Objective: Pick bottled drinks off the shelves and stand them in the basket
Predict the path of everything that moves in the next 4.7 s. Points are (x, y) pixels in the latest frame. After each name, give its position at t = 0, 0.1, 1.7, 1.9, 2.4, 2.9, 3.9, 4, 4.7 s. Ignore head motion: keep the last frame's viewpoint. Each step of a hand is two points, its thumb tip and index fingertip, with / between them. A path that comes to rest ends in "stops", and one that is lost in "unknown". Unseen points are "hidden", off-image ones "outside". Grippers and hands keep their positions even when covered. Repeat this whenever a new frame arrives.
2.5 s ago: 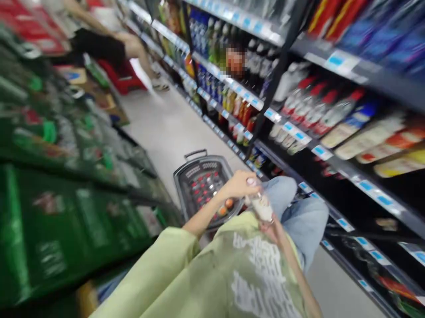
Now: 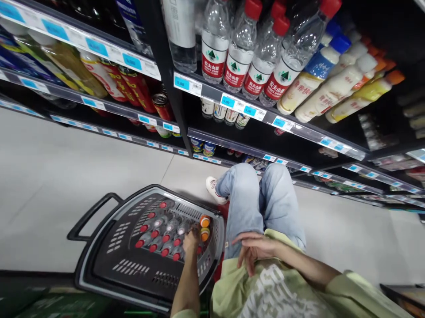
small red-capped water bottle: hidden hidden hidden (287, 164) (279, 216) (275, 211) (289, 217) (289, 218) (230, 245)
left hand: (199, 230)/(194, 230) (199, 231)/(193, 229) (220, 218)/(221, 213) (253, 213)/(246, 200) (277, 232)/(266, 207) (278, 227)/(265, 203) (281, 220)/(279, 240) (281, 221)/(279, 227) (233, 254)/(239, 240)

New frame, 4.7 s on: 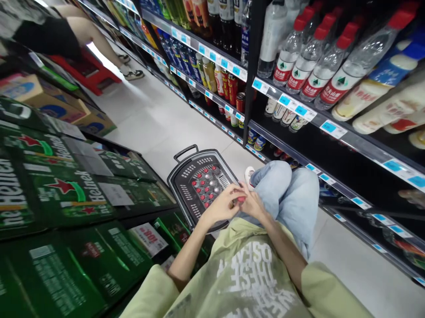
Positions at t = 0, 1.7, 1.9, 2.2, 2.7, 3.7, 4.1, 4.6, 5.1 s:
small red-capped water bottle: (240, 201) (213, 177) (215, 178) (214, 177) (213, 174) hidden hidden hidden hidden
white-capped milk drink bottle: (390, 105) (390, 105) (390, 105) (390, 105) (390, 105) (390, 105) (390, 105) (393, 116) (323, 184)
left hand: (239, 203)/(247, 198) (218, 178)/(217, 175) (219, 179)/(218, 175) (218, 177)/(217, 174) (218, 174)/(218, 173) (277, 204)/(276, 202) (277, 202)/(277, 201) (280, 205)/(280, 204) (284, 189)/(288, 182)
right hand: (238, 201)/(237, 182) (239, 186)/(235, 186) (238, 185)/(234, 185) (237, 185)/(233, 184) (239, 186)/(235, 185) (322, 201)/(323, 197) (351, 154)/(387, 147) (356, 117)/(403, 109) (300, 184)/(314, 180)

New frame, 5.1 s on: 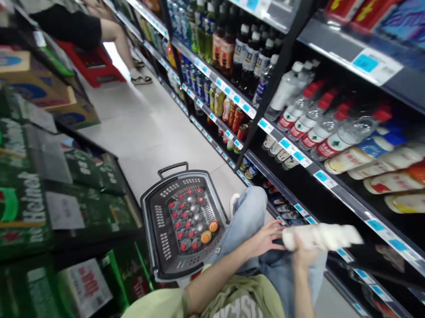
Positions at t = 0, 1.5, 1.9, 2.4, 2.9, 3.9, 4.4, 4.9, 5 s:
white-capped milk drink bottle: (320, 237) (288, 241) (290, 238) (287, 238) (286, 238) (260, 244) (233, 234) (212, 229) (212, 225)
left hand: (280, 236)/(283, 226) (273, 253)/(275, 232) (280, 245)/(277, 235) (282, 245)/(275, 235) (280, 243)/(274, 233) (261, 220)/(260, 214) (239, 224)/(234, 223) (216, 204)/(212, 210) (214, 205)/(212, 208)
right hand: (296, 232)/(310, 229) (296, 235)/(290, 230) (303, 238)/(294, 228) (298, 236)/(292, 228) (298, 237)/(291, 228) (258, 242)/(253, 228) unknown

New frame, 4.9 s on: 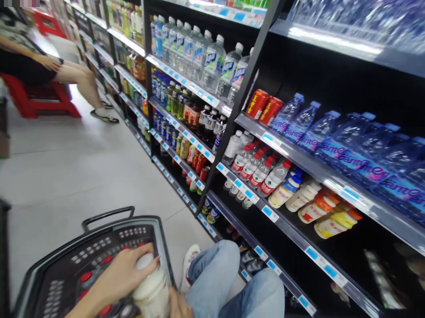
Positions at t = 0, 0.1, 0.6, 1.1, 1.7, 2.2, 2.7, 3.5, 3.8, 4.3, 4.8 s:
white-capped milk drink bottle: (151, 290) (154, 282) (151, 259) (155, 279) (155, 274) (151, 269) stops
blue-capped milk drink bottle: (285, 190) (285, 190) (285, 190) (285, 190) (285, 190) (285, 190) (285, 190) (290, 189) (296, 198) (256, 293) (243, 311)
left hand: (164, 250)/(157, 260) (161, 252)/(158, 258) (153, 254)/(149, 250) (158, 277)/(157, 267) (158, 272)/(158, 262) (159, 263)/(158, 257) (221, 269)/(216, 280) (232, 297)/(222, 305) (231, 295)/(223, 304) outside/(229, 284) outside/(234, 309)
right hand: outside/(167, 278) outside/(167, 294) (166, 315)/(163, 314) (163, 309)/(155, 313) (162, 305)/(155, 309) (161, 303)/(153, 308) (218, 277)/(213, 279) (275, 194)/(289, 195) (279, 196)/(292, 200) (257, 291)/(250, 291) (234, 315)/(243, 306)

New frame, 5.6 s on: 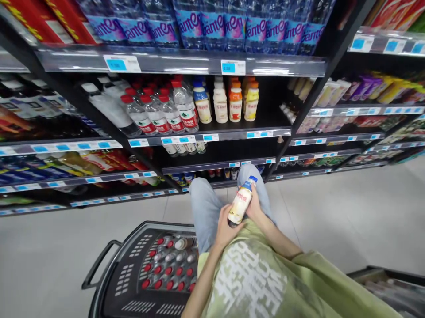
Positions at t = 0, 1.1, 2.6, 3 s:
blue-capped milk drink bottle: (241, 203) (205, 217) (189, 249) (193, 247)
left hand: (245, 221)/(236, 204) (214, 231)/(203, 223) (193, 250)/(189, 242) (196, 247)/(190, 243)

